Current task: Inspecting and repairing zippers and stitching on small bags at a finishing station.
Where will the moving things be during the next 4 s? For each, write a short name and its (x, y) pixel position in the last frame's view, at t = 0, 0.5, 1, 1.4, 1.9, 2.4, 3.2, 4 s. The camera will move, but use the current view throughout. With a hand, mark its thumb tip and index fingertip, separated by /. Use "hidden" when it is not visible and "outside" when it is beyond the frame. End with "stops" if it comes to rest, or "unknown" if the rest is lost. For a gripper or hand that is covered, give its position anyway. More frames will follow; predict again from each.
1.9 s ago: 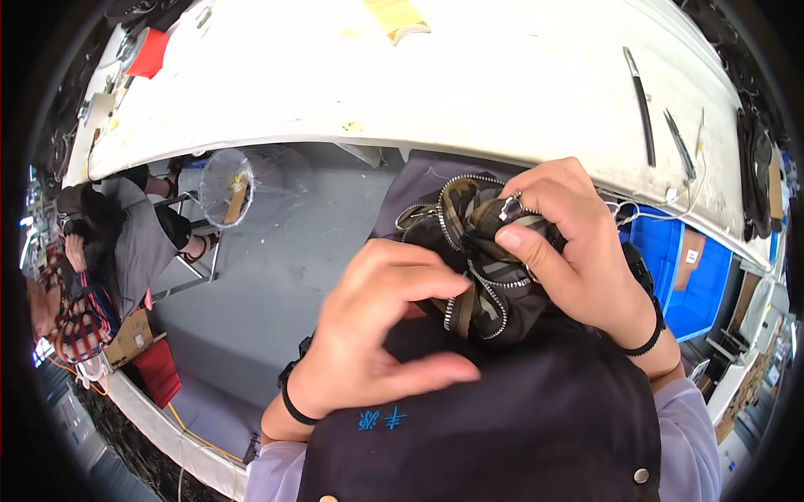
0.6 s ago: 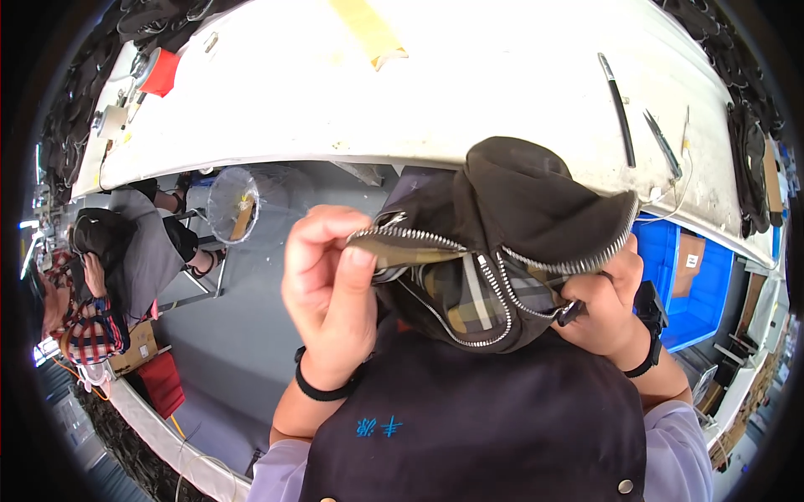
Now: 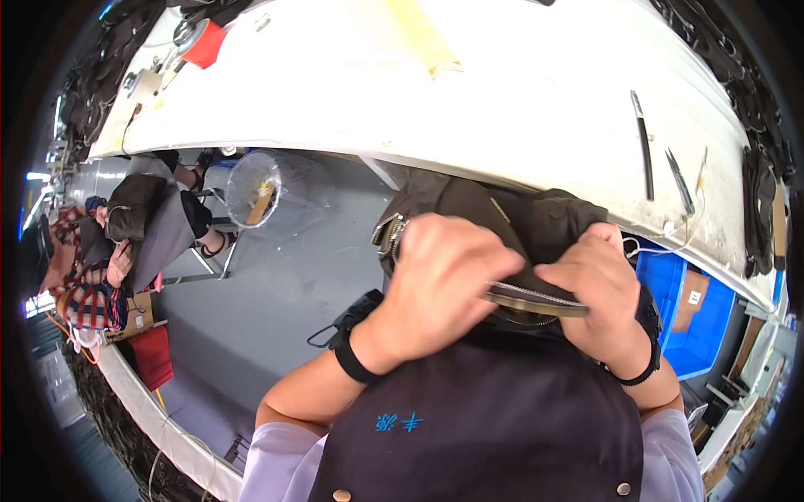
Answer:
dark olive zippered bag with plaid lining: (509, 238) (513, 252) (494, 253) (477, 245) (476, 241) (490, 239) (456, 206) (448, 220)
left hand: (484, 278)/(508, 258) (448, 245)/(441, 227) (468, 294)/(458, 230) (453, 206)/(446, 161) (509, 211)/(508, 193) (480, 218)/(467, 184) (377, 195)/(368, 204) (231, 159)/(237, 163)
right hand: (544, 288)/(548, 275) (595, 251)/(623, 195) (494, 274)/(502, 251) (513, 235)/(510, 236) (561, 291)/(555, 253) (516, 234)/(506, 209) (511, 162)/(493, 148) (531, 160)/(511, 157)

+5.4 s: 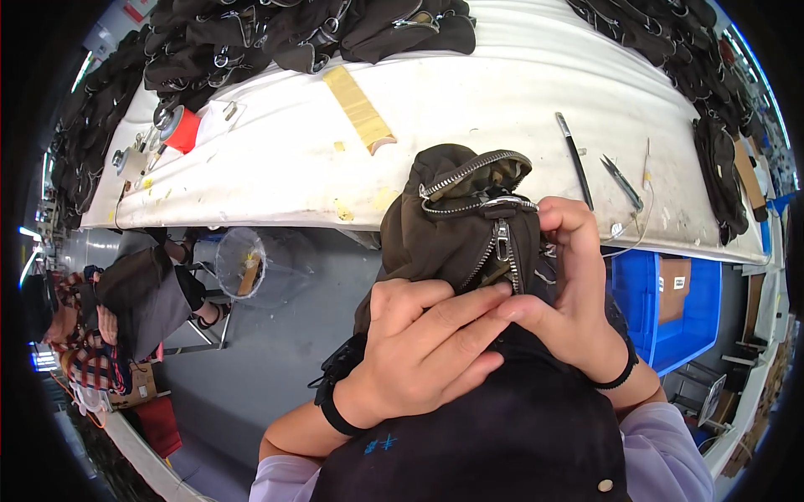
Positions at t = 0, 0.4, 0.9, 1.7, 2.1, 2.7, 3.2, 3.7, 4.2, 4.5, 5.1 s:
dark olive zippered bag with plaid lining: (459, 232) (456, 243) (439, 280) (439, 272) (441, 272) (437, 275) (431, 279) (434, 285) (441, 286) (439, 278) (407, 285)
left hand: (487, 341)/(501, 314) (441, 272)/(455, 247) (429, 266)/(429, 251) (412, 290)/(422, 266) (414, 283)/(416, 283) (409, 280)/(406, 269) (411, 295)/(401, 281) (417, 289)/(407, 282) (424, 274)/(415, 270) (415, 281)/(410, 284) (286, 267)/(291, 243)
right hand: (503, 293)/(542, 214) (513, 267)/(497, 217) (474, 274)/(474, 280) (455, 259)/(467, 278) (451, 260)/(465, 277) (455, 266)/(459, 277) (452, 306)/(443, 292) (453, 308)/(446, 296) (455, 293)/(448, 286) (456, 285)/(448, 283) (463, 277)/(455, 280)

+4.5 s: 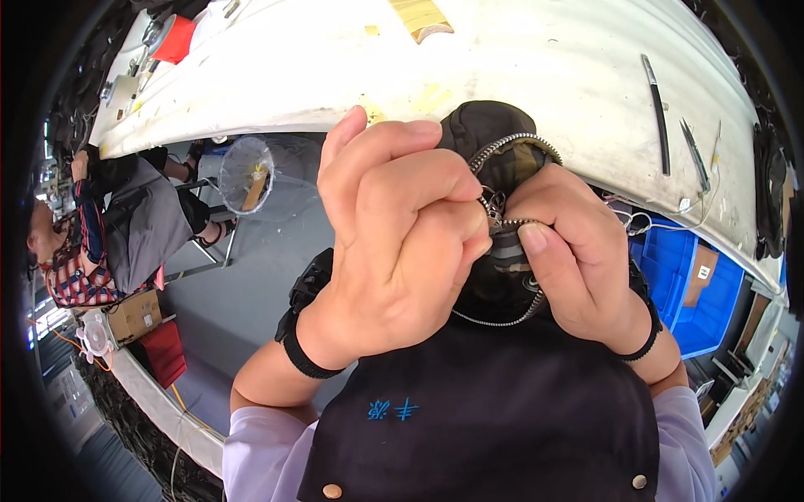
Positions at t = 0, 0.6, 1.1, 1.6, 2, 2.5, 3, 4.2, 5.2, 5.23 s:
dark olive zippered bag with plaid lining: (500, 220) (450, 221) (434, 227) (448, 226) (485, 230) (485, 254) (469, 275) stops
left hand: (463, 218)/(458, 223) (271, 187)/(283, 151) (208, 130)/(224, 140) (265, 179)/(280, 168) (470, 294)/(467, 244) (461, 316)/(444, 303) (394, 384)/(386, 304) (408, 248)/(404, 246) (406, 240)/(395, 240) (413, 242)/(400, 242)
right hand: (521, 233)/(511, 229) (533, 223)/(520, 226) (525, 222)/(519, 228) (529, 237)/(525, 237) (557, 261)/(558, 206) (532, 161)/(533, 193) (498, 168)/(502, 198) (466, 179)/(474, 195) (472, 178)/(479, 191) (480, 178)/(486, 190)

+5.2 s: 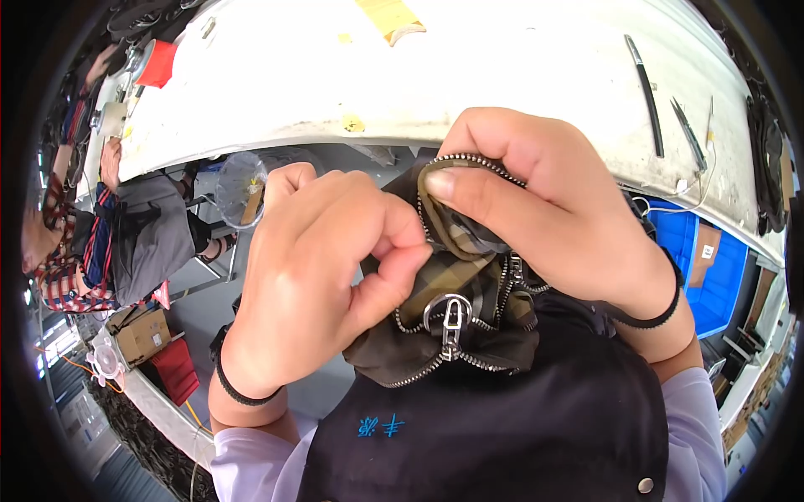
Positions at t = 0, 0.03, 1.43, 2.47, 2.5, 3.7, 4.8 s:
dark olive zippered bag with plaid lining: (452, 279) (453, 278) (480, 243) (482, 242) (483, 243) (455, 229) (480, 244)
left hand: (393, 247)/(381, 249) (400, 248)/(385, 250) (423, 203)/(416, 193) (431, 204)/(429, 193) (429, 204)/(430, 195) (193, 167)/(204, 166) (283, 267)/(323, 263)
right hand: (453, 180)/(462, 192) (460, 179)/(468, 191) (493, 130)/(499, 154) (493, 131)/(497, 150) (493, 132)/(497, 151) (522, 109)/(527, 134) (583, 126)/(575, 140)

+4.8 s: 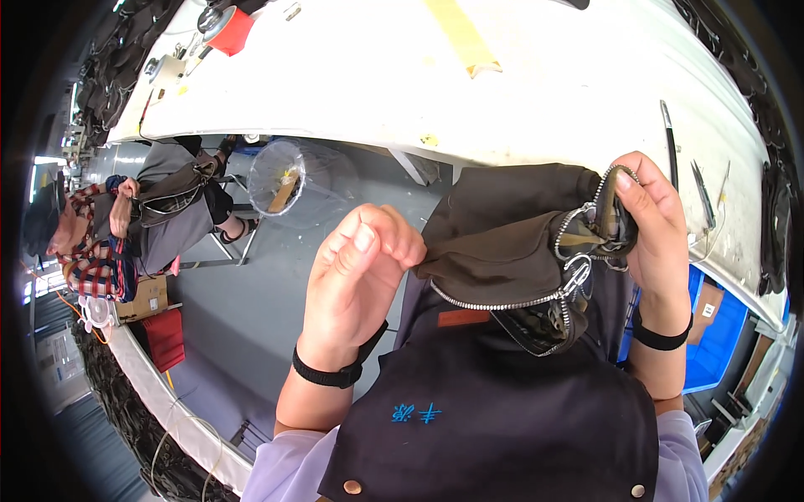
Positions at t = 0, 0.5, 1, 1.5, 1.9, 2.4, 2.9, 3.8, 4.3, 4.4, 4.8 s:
dark olive zippered bag with plaid lining: (528, 251) (540, 255) (527, 245) (511, 240) (541, 280) (513, 252) (540, 292) (538, 248) (532, 284) (533, 284) (512, 253)
left hand: (359, 237)/(386, 245) (425, 239)/(428, 224) (494, 248)/(484, 193) (454, 274)/(457, 259) (477, 284)/(493, 241) (402, 237)/(402, 177) (260, 351)/(262, 250) (509, 351)/(493, 273) (508, 233)/(495, 239) (504, 229)/(492, 236) (401, 140)/(424, 149)
right hand: (617, 171)/(609, 182) (670, 206)/(654, 192) (565, 249)/(566, 190) (593, 277)/(566, 246) (567, 217)/(569, 216) (581, 289)/(623, 214) (662, 272)/(632, 255) (560, 293)/(564, 246) (586, 302)/(568, 269) (586, 301)/(566, 267) (582, 267)/(589, 211)

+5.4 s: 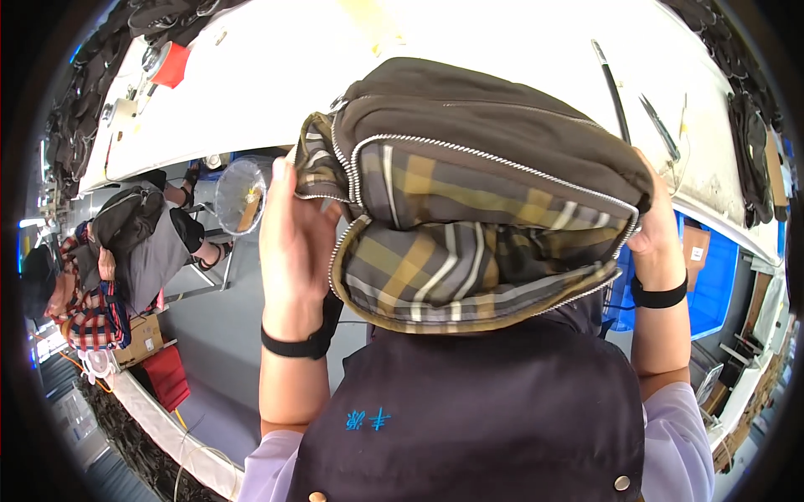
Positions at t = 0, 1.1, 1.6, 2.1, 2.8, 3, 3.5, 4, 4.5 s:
dark olive zippered bag with plaid lining: (471, 201) (454, 199) (448, 230) (424, 233) (337, 261) (333, 276) (357, 363) (427, 361) (441, 369)
left hand: (281, 163)/(317, 139) (515, 320)/(533, 325) (469, 332)/(480, 277) (443, 301)/(447, 284) (410, 297)/(390, 228) (409, 311)/(394, 230) (384, 387)/(412, 338) (423, 439)/(460, 407) (440, 456)/(481, 422)
right hand: (626, 149)/(597, 137) (581, 97)/(548, 104) (479, 327)/(475, 259) (520, 237)/(531, 217) (355, 375)/(340, 383) (326, 407)/(324, 408) (370, 327)/(334, 280) (291, 336)/(360, 310) (333, 312)/(382, 322)

